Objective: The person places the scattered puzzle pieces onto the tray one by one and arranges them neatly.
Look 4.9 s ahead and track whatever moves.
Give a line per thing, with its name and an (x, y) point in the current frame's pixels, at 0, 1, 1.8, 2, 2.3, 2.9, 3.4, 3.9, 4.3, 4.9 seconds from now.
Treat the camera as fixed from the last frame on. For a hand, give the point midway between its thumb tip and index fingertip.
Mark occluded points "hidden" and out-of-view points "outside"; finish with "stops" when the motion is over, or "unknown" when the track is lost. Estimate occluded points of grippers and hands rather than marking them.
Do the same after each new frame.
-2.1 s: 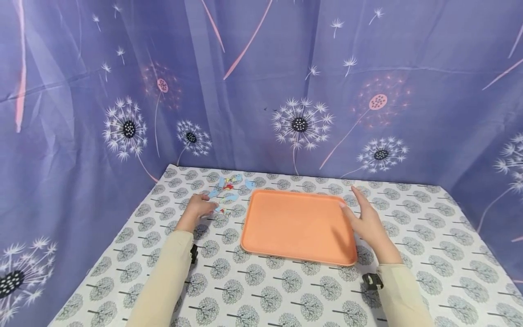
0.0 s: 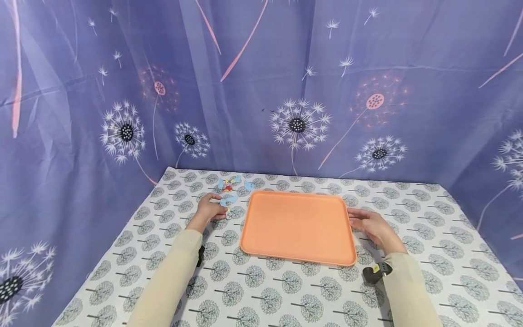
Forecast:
blue puzzle piece with cartoon figure: (225, 207) (256, 196) (294, 195) (300, 195) (314, 197) (333, 204) (336, 210) stops
left hand: (227, 204) (257, 193) (295, 192) (302, 193) (315, 195) (335, 202) (338, 206) (336, 206) (335, 207) (330, 200)

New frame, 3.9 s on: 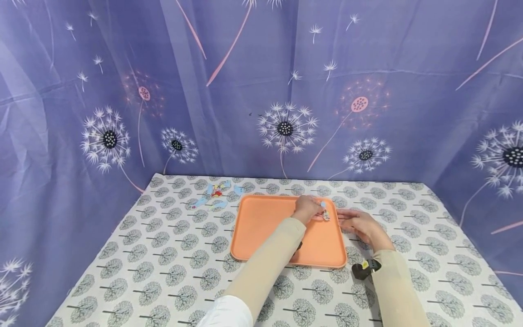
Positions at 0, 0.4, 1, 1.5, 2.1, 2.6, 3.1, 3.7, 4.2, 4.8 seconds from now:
left hand: (326, 207) (324, 208) (319, 202) (307, 193) (279, 185) (242, 185) (224, 193) (219, 197) (222, 203) (224, 204)

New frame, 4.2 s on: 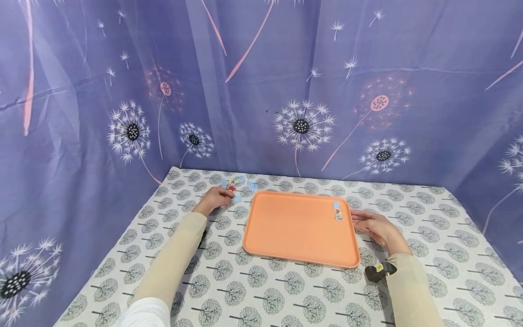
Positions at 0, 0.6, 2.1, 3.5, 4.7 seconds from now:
curved blue and yellow puzzle piece: (235, 200) (236, 199) (271, 190) (320, 201) (324, 209)
left hand: (235, 199) (238, 200) (274, 188) (321, 200) (324, 206)

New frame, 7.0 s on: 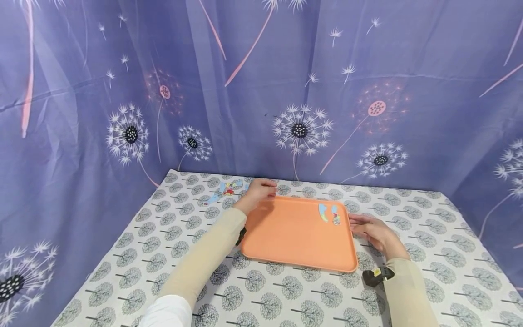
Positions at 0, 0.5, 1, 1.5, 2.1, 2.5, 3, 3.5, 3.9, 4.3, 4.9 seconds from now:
blue puzzle piece with purple tip: (212, 200) (212, 200) (212, 200) (212, 200) (216, 198) (215, 198) (215, 198) (221, 195) (234, 193) (252, 191) (279, 192)
left hand: (280, 188) (251, 187) (225, 186) (214, 190) (215, 197) (216, 199) (216, 195) (222, 191) (234, 189) (253, 188) (280, 190)

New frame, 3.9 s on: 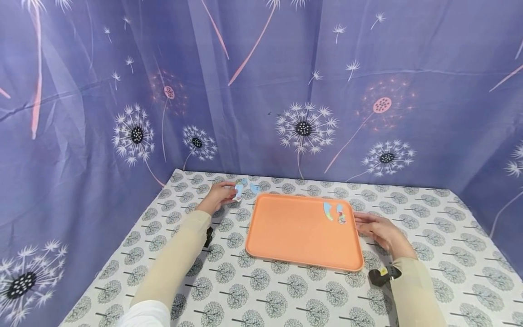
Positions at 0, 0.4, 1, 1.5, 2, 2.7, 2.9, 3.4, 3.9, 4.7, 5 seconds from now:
blue puzzle piece with purple tip: (239, 192) (256, 190) (283, 191) (301, 194) (312, 201) (315, 208) stops
left hand: (239, 188) (257, 187) (284, 188) (302, 192) (314, 199) (317, 205) (315, 206) (312, 205) (309, 206) (279, 187) (265, 183)

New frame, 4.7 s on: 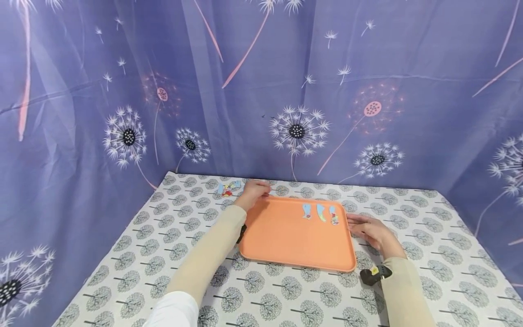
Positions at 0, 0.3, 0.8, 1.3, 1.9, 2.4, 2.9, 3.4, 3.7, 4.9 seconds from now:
red puzzle piece: (227, 193) (227, 193) (227, 193) (227, 193) (228, 193) (228, 192) (232, 189) (244, 186) (255, 186) (289, 193)
left hand: (273, 189) (259, 185) (231, 184) (226, 189) (229, 195) (229, 193) (233, 187) (246, 183) (257, 181) (292, 190)

